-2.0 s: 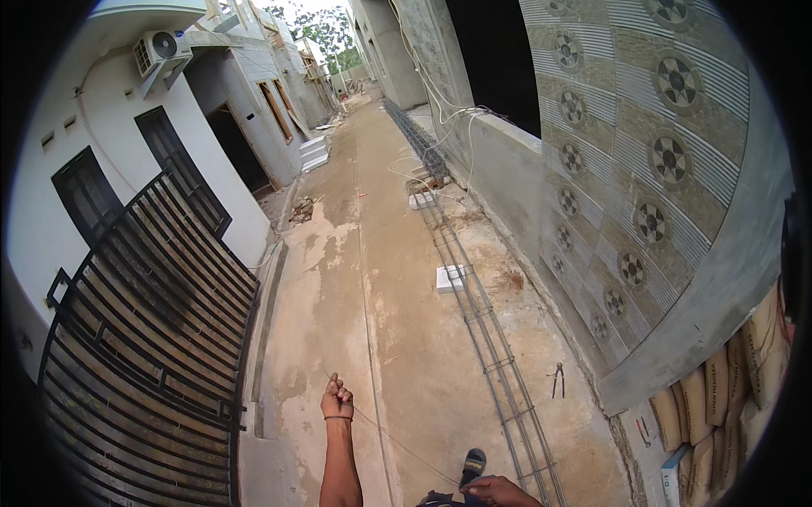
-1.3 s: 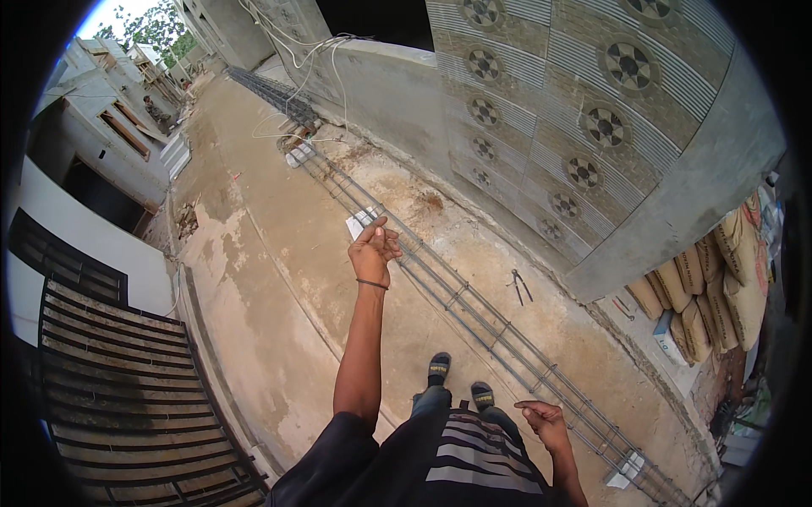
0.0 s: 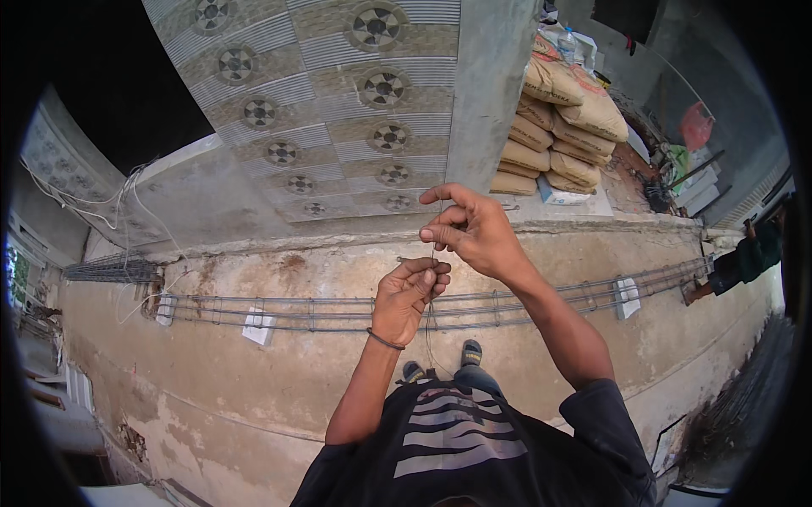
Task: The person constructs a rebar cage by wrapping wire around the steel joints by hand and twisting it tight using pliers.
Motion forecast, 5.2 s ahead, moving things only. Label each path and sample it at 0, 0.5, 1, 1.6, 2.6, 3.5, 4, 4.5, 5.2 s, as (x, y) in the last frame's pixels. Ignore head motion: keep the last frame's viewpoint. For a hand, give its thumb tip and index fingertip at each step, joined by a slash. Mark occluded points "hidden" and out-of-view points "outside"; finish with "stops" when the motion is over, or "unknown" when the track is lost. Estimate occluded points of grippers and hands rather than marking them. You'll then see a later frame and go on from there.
thin metal tie wire: (434, 253) (442, 252) (439, 241) (430, 255) (466, 281) (490, 286) (497, 309) (472, 335) (505, 289)
left hand: (430, 268)/(435, 263) (432, 270)/(438, 262) (426, 261)/(430, 257) (425, 265)/(427, 261) (451, 284)/(455, 292) (464, 284)/(455, 291) (462, 321)/(467, 317) (453, 310)/(456, 308) (454, 307)/(453, 313)
right hand: (429, 231)/(427, 205) (447, 218)/(448, 218) (453, 211)/(462, 176) (440, 235)/(438, 211) (499, 280)/(498, 271) (526, 307)/(523, 289) (524, 325)/(522, 325) (499, 352)/(500, 350) (549, 284)/(553, 276)

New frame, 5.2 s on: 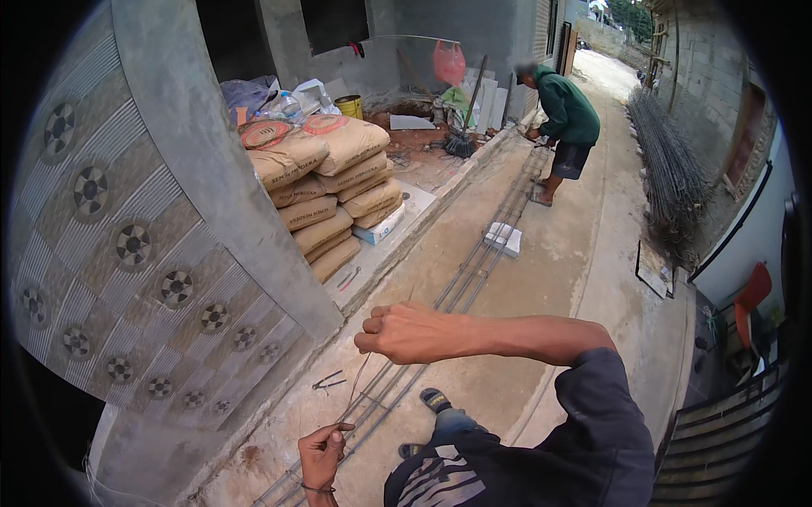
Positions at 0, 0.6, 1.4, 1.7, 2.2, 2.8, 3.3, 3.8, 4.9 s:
thin metal tie wire: (354, 387) (354, 447) (352, 446) (367, 378) (351, 375) (353, 441) (364, 402) (368, 383) (388, 427)
left hand: (337, 427)/(345, 427) (313, 436)/(309, 436) (308, 449)/(305, 449) (332, 432)/(333, 435) (338, 423)/(347, 426) (293, 432)/(293, 434) (308, 426)/(307, 428) (349, 424)/(358, 423) (330, 424)/(327, 421)
right hand: (377, 357)/(375, 348) (415, 458)/(420, 444) (408, 422)/(416, 411) (407, 327)/(414, 325) (391, 345)/(383, 340) (423, 410)/(420, 408) (426, 395)/(422, 387) (408, 354)/(407, 350) (454, 421)/(454, 421)

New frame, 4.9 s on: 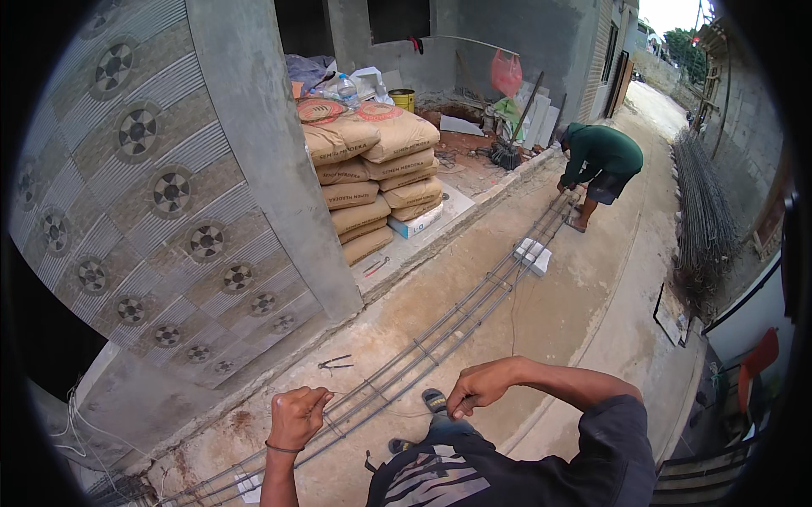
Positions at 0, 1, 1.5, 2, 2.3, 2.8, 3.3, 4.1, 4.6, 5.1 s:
thin metal tie wire: (393, 412) (415, 424) (402, 408) (370, 434) (428, 439) (467, 424) (448, 400) (480, 371) (446, 360) (447, 356)
left hand: (337, 400)/(335, 395) (361, 437)/(357, 438) (335, 426)/(326, 428) (308, 420)/(303, 425) (360, 463)/(357, 463) (390, 462)/(386, 463) (424, 400)/(419, 406) (390, 414)/(388, 409) (392, 408)/(384, 403) (391, 401)/(386, 406)
right hand: (458, 419)/(458, 419) (462, 390)/(460, 389) (471, 385)/(470, 382) (459, 434)/(457, 438) (481, 400)/(488, 403) (518, 394)/(527, 404) (473, 401)/(472, 406) (469, 381)/(473, 380) (443, 363)/(441, 354) (443, 360)/(441, 355)

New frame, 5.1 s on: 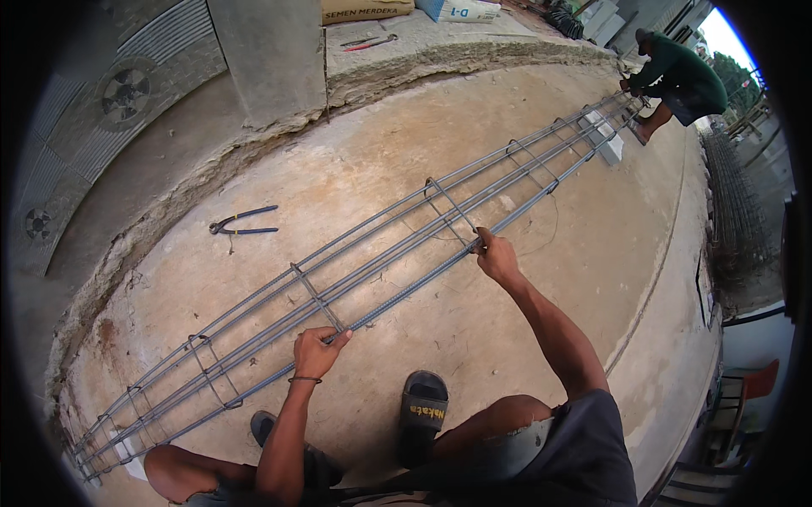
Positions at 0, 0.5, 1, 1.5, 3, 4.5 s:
thin metal tie wire: (488, 241) (531, 219) (457, 341) (374, 339) (343, 339) (346, 336)
left hand: (349, 333)/(336, 342) (344, 337)/(342, 335) (326, 314)/(321, 310) (330, 316)/(324, 314) (325, 365)/(336, 355) (336, 334)/(323, 327)
right hand: (479, 250)/(476, 236) (544, 228)/(534, 232) (481, 352)/(472, 360) (404, 355)/(399, 354) (343, 339)/(345, 336) (342, 345)/(349, 337)

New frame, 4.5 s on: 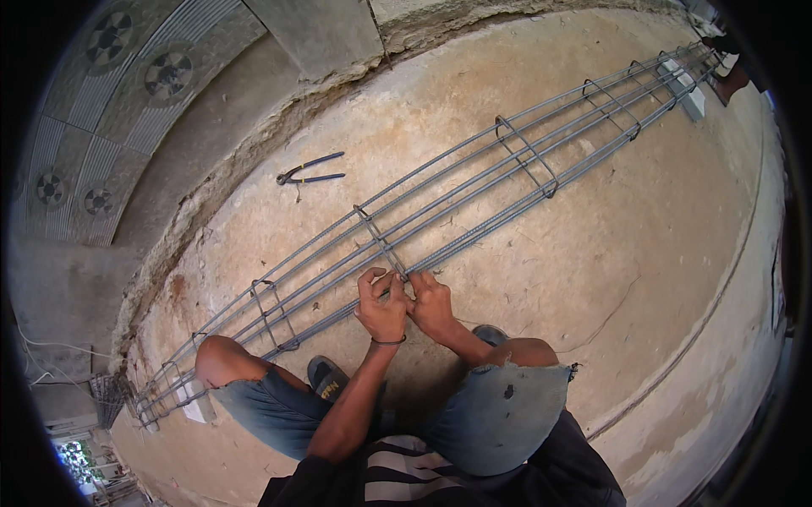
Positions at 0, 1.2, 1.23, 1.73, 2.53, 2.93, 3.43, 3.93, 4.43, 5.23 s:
thin metal tie wire: (406, 281) (402, 287) (408, 285) (392, 284) (400, 292) (417, 296) (425, 295) (443, 286) (437, 292) (413, 281)
blue-handled pliers: (307, 171) (307, 171) (307, 171) (307, 171) (307, 171) (307, 171) (307, 171) (305, 173) (305, 177) (431, 324)
left hand: (395, 279)/(381, 270) (401, 278)/(393, 266) (407, 275)/(399, 264) (390, 281)/(382, 276) (399, 273)/(392, 287) (389, 280)/(403, 282) (419, 286)/(412, 291) (440, 281)/(450, 286) (435, 289)/(441, 286) (420, 311)/(427, 287)
right hand: (402, 290)/(410, 283) (409, 282)/(402, 296) (413, 281)/(406, 294) (399, 279)/(396, 291) (409, 297)/(407, 294) (447, 299)/(432, 310) (366, 175)/(374, 168) (328, 183)/(323, 170) (333, 179)/(333, 180) (456, 344)/(426, 332)

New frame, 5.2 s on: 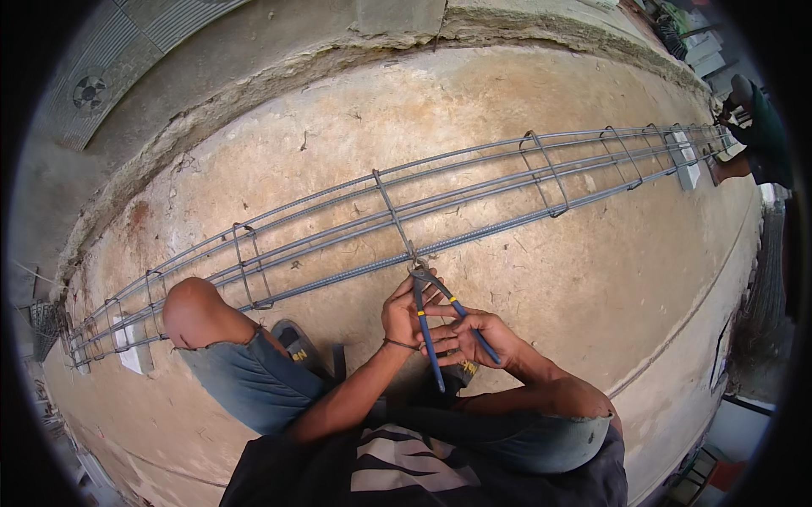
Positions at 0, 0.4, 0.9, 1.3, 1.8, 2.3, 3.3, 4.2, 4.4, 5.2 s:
blue-handled pliers: (435, 307) (435, 304) (441, 301) (439, 299) (449, 295) (438, 303) (456, 297) (440, 295) (447, 295) (466, 289)
left hand: (417, 291)/(424, 269) (412, 282)/(427, 269) (451, 282)/(445, 274) (451, 279)/(449, 269) (451, 265)/(449, 280) (441, 273)/(443, 287) (454, 264)/(450, 282) (454, 275)/(454, 285) (453, 270)/(452, 280) (434, 279)/(429, 273)
right hand: (459, 330)/(423, 313) (447, 328)/(427, 312) (451, 334)/(464, 304) (449, 347)/(453, 337) (454, 338)/(478, 308) (449, 344)/(457, 339) (470, 333)/(470, 324) (455, 334)/(463, 327) (454, 337)/(473, 321) (483, 307)/(482, 298)

